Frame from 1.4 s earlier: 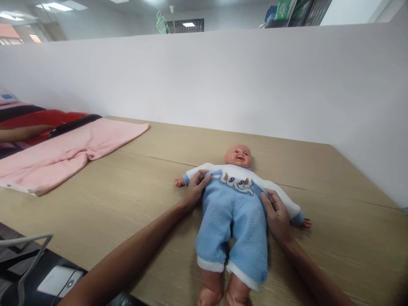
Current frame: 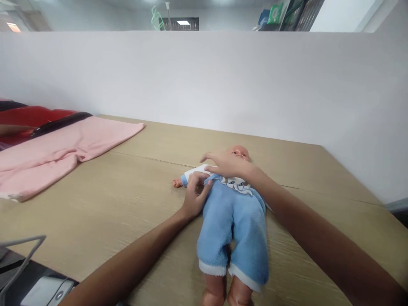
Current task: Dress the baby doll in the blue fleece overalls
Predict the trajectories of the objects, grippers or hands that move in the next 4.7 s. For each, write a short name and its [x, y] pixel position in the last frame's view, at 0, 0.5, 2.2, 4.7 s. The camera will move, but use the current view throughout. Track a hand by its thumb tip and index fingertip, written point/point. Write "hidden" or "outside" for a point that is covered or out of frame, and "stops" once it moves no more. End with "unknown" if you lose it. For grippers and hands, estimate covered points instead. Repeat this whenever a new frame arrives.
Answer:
right hand: [208, 167]/[201, 165] [200, 176]/[194, 173] [226, 171]/[227, 171] [241, 168]/[245, 170]

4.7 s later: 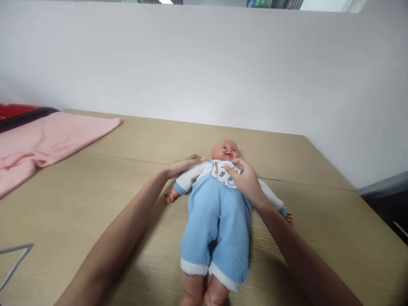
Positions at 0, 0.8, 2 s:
right hand: [223, 164]/[228, 166] [247, 183]/[248, 174] [261, 190]/[273, 180]

